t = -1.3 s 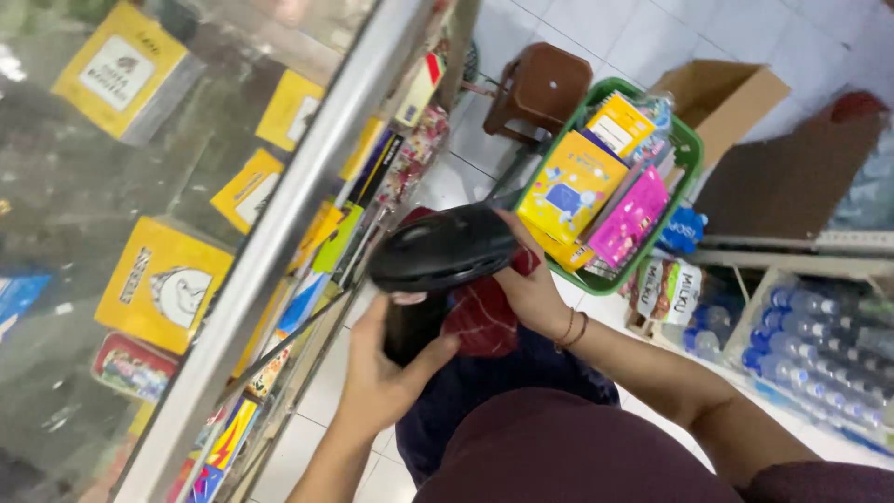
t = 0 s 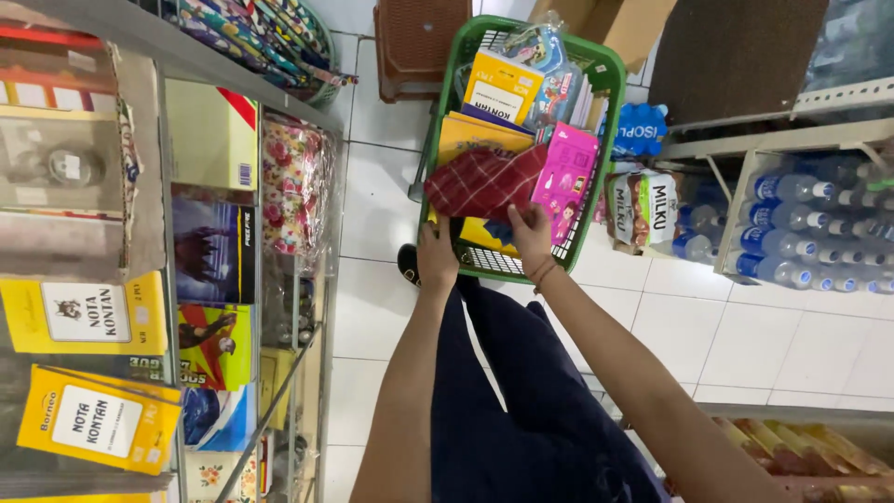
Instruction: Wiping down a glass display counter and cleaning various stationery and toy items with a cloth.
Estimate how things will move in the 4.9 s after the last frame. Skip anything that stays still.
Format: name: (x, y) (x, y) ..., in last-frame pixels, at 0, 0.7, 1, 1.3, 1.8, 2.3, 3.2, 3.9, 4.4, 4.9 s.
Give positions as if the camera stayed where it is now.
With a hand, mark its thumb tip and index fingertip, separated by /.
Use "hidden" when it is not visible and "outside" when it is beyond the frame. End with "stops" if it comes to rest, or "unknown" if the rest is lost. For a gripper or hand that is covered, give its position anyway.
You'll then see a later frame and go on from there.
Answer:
black tape dispenser: hidden hidden (346, 195) (322, 197) (332, 171) (324, 172) (300, 217) (297, 231) (315, 252) (329, 106)
red checked cloth: (485, 182) (418, 198) (378, 204) (347, 215) (349, 195) (334, 204) (309, 251) (313, 262) (331, 285) (345, 160)
green plastic basket of stationery: (520, 151) (520, 151) (442, 163) (416, 159) (430, 121) (429, 114) (391, 178) (381, 203) (397, 232) (404, 136)
left hand: (449, 249)/(441, 206) (443, 242)/(414, 185) (408, 240)/(394, 212) (356, 260)/(311, 250) (368, 258)/(352, 260) (364, 267)/(346, 265) (344, 305)/(322, 299) (373, 319)/(352, 321) (368, 330)/(367, 342) (336, 231)/(330, 244)
right hand: (516, 205)/(521, 207) (515, 230)/(509, 215) (528, 152)/(537, 125) (526, 122)/(540, 95) (534, 118)/(538, 105) (544, 111)/(552, 101) (503, 156)/(505, 146) (461, 84)/(453, 67) (467, 97)/(444, 89) (540, 24)/(524, 8)

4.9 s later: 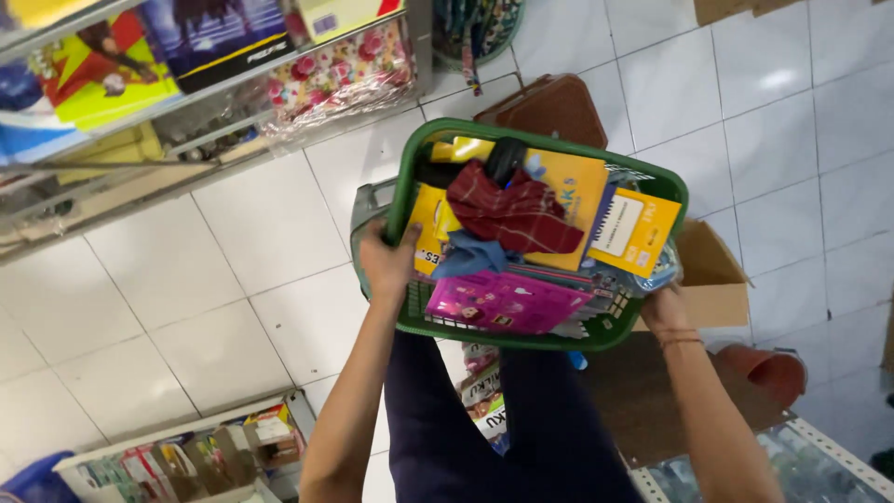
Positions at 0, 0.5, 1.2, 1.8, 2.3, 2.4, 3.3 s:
black tape dispenser: (504, 158) (617, 123) (616, 115) (602, 115) (658, 81) (658, 81) hidden
red checked cloth: (513, 211) (625, 158) (627, 143) (601, 142) (666, 121) stops
green plastic basket of stationery: (536, 235) (654, 188) (640, 170) (595, 175) (657, 148) (655, 154) (622, 206)
dark green plastic stool: (372, 235) (372, 235) (372, 235) (372, 235) (437, 272) (425, 274) (309, 302)
left hand: (414, 226)/(394, 227) (526, 141)/(504, 128) (546, 103)/(518, 93) (490, 261)/(479, 233) (428, 278)/(400, 253) (417, 275)/(390, 248) (338, 295)/(313, 239)
right hand: (646, 267)/(644, 248) (670, 282)/(669, 268) (608, 293)/(613, 282) (603, 285)/(599, 278) (600, 269)/(584, 270) (593, 272)/(577, 270) (478, 391)/(488, 395)

